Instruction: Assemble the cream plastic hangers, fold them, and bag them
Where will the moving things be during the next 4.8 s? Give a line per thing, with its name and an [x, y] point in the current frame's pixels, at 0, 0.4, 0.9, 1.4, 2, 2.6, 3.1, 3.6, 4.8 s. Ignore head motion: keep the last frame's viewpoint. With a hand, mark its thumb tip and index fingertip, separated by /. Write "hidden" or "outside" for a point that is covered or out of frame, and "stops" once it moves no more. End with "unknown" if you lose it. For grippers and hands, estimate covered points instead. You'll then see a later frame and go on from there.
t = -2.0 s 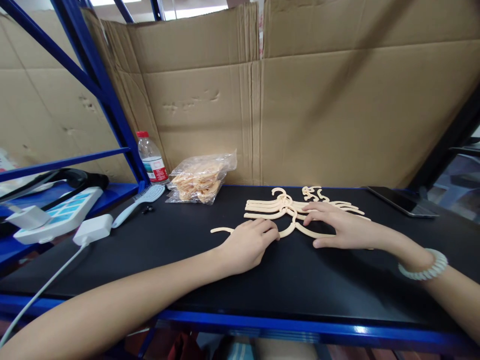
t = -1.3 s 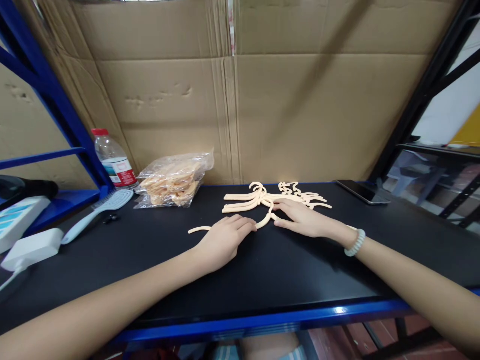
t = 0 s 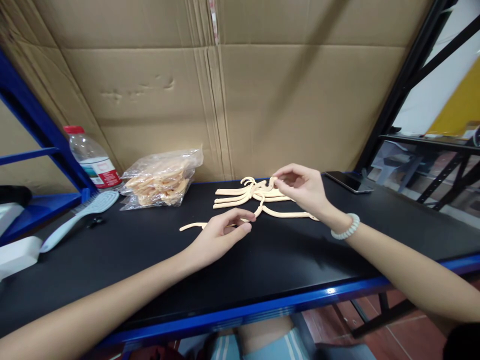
cream plastic hanger: [252, 196] [252, 196] [252, 196] [253, 194] [266, 173] [273, 186] [275, 189] [272, 189] [268, 182]
small cream hanger end piece: [264, 186] [241, 210] [220, 203] [219, 200] [212, 196] [205, 191] [212, 194] [213, 196] [205, 199]
left hand: [251, 225]/[256, 220] [247, 216]/[242, 213] [238, 210]/[231, 213] [236, 211]/[230, 212] [236, 206]/[227, 206] [226, 200]/[218, 201] [229, 203]/[222, 205] [229, 212]/[219, 209] [224, 209]/[219, 206]
right hand: [273, 183]/[274, 180] [253, 218]/[252, 215] [276, 198]/[274, 199] [271, 200]/[273, 201] [284, 185]/[279, 184] [284, 194]/[286, 192] [285, 196]/[284, 196] [284, 198]/[288, 196] [275, 192]/[279, 198]

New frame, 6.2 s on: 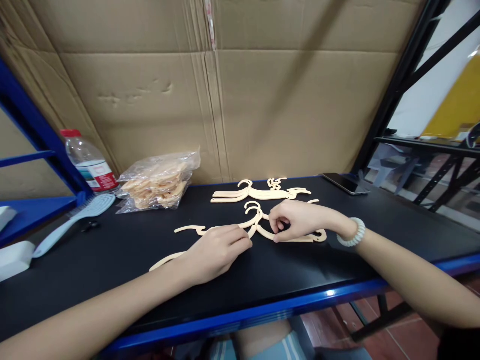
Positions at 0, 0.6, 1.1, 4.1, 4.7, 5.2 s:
cream plastic hanger: [257, 226] [258, 216] stops
small cream hanger end piece: [171, 259] [184, 238] [185, 234] [181, 234] stops
left hand: [240, 245]/[250, 250] [232, 231]/[242, 225] [230, 228]/[239, 224] [229, 229]/[239, 225] [232, 231]/[243, 227] [232, 232]/[243, 229]
right hand: [276, 240]/[279, 236] [283, 220]/[280, 209] [288, 217]/[284, 215] [317, 110]/[312, 104] [276, 182]/[273, 182] [273, 183]/[272, 186]

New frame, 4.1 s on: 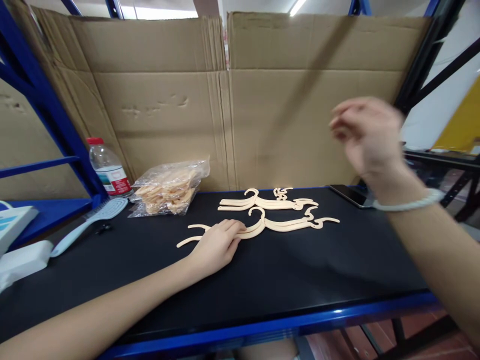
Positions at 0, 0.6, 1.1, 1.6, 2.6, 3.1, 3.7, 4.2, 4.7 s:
cream plastic hanger: [256, 202] [256, 202] [256, 202] [256, 202] [256, 202] [256, 202] [256, 203] [262, 185] [278, 201]
small cream hanger end piece: [280, 195] [280, 195] [280, 194] [283, 196] [280, 195] [250, 223] [225, 211] [196, 203] [200, 212]
left hand: [236, 237]/[246, 234] [239, 239]/[250, 236] [239, 240]/[250, 238] [239, 241]/[251, 237] [243, 226]/[246, 219] [256, 236]/[249, 236] [240, 220]/[235, 220] [228, 201]/[221, 203] [224, 219]/[221, 220]
right hand: [326, 125]/[321, 119] [283, 191]/[280, 191] [280, 192]/[279, 195] [289, 188]/[285, 189] [282, 189]/[278, 193] [258, 219]/[253, 228] [273, 209]/[271, 208] [275, 195]/[276, 194] [285, 211]/[284, 214]

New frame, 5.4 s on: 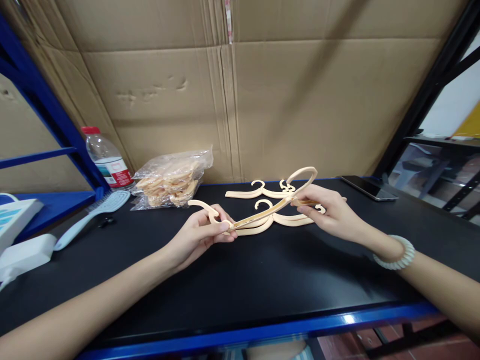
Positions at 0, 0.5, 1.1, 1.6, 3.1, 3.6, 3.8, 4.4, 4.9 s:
cream plastic hanger: [289, 198] [289, 196] [290, 197] [290, 198] [274, 225] [277, 217] stops
small cream hanger end piece: [211, 212] [209, 212] [211, 211] [210, 211] [188, 249] [204, 227] [206, 223] stops
left hand: [233, 226]/[226, 225] [230, 228]/[223, 227] [231, 226]/[224, 226] [231, 225]/[223, 225] [237, 246]/[243, 250] [236, 241]/[250, 233] [240, 243]/[252, 229] [244, 238]/[245, 248] [272, 256]/[269, 260]
right hand: [299, 205]/[294, 208] [299, 205]/[297, 208] [299, 205]/[296, 209] [299, 206]/[294, 210] [297, 230]/[296, 233] [301, 221]/[290, 218] [300, 215]/[290, 214] [307, 188]/[301, 190] [294, 188]/[289, 190]

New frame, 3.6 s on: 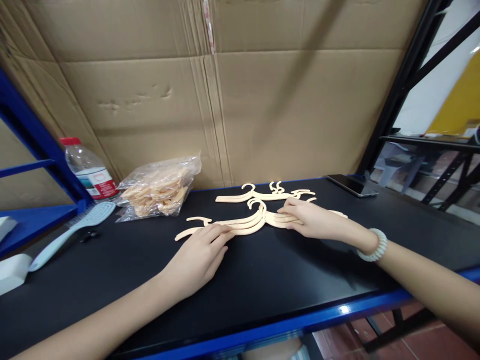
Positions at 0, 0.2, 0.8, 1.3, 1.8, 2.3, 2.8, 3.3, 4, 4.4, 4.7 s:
cream plastic hanger: [252, 194] [252, 194] [252, 194] [252, 194] [252, 194] [252, 194] [252, 194] [252, 194] [257, 175] [272, 178] [281, 183]
small cream hanger end piece: [280, 188] [280, 188] [280, 188] [280, 188] [282, 186] [271, 179] [226, 216] [221, 213] [218, 211] [198, 196] [202, 196]
left hand: [226, 247]/[239, 238] [229, 249]/[241, 233] [233, 244]/[234, 253] [261, 260]/[258, 264] [261, 249]/[260, 254] [254, 237]/[256, 233] [243, 217]/[242, 221] [241, 217]/[240, 222] [244, 220]/[237, 223] [224, 203]/[220, 202] [227, 203]/[221, 204]
right hand: [289, 222]/[279, 220] [288, 216]/[279, 216] [294, 189]/[289, 192] [283, 190]/[278, 193] [283, 190]/[284, 193] [273, 179]/[271, 177] [241, 222]/[242, 223] [273, 196]/[271, 198] [273, 187]/[274, 186] [283, 190]/[283, 193] [287, 193]/[290, 198]

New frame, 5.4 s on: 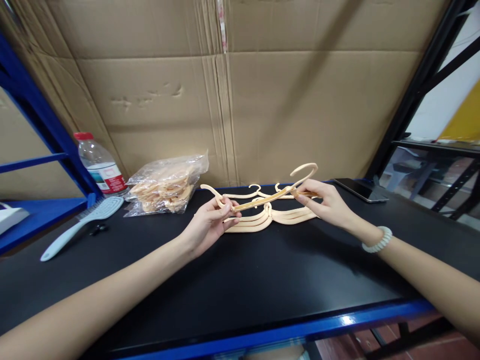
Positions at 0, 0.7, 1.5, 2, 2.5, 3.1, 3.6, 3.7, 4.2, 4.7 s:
cream plastic hanger: [289, 190] [284, 192] [283, 175] [269, 215] [274, 224] [275, 220] stops
small cream hanger end piece: [217, 196] [212, 198] [209, 196] [197, 229] [197, 233] [200, 230] [205, 222] stops
left hand: [235, 205]/[229, 208] [235, 218]/[224, 212] [236, 217]/[232, 225] [243, 235]/[245, 240] [244, 238]/[251, 241] [250, 246]/[257, 237] [253, 246]/[260, 230] [253, 245]/[259, 229] [253, 248]/[262, 246] [253, 248]/[262, 247]
right hand: [296, 196]/[297, 201] [295, 198]/[296, 203] [296, 192]/[294, 196] [286, 222]/[293, 223] [293, 233]/[297, 231] [288, 227]/[281, 219] [290, 221]/[278, 214] [291, 220]/[278, 214] [295, 210]/[285, 207] [303, 201]/[304, 203]

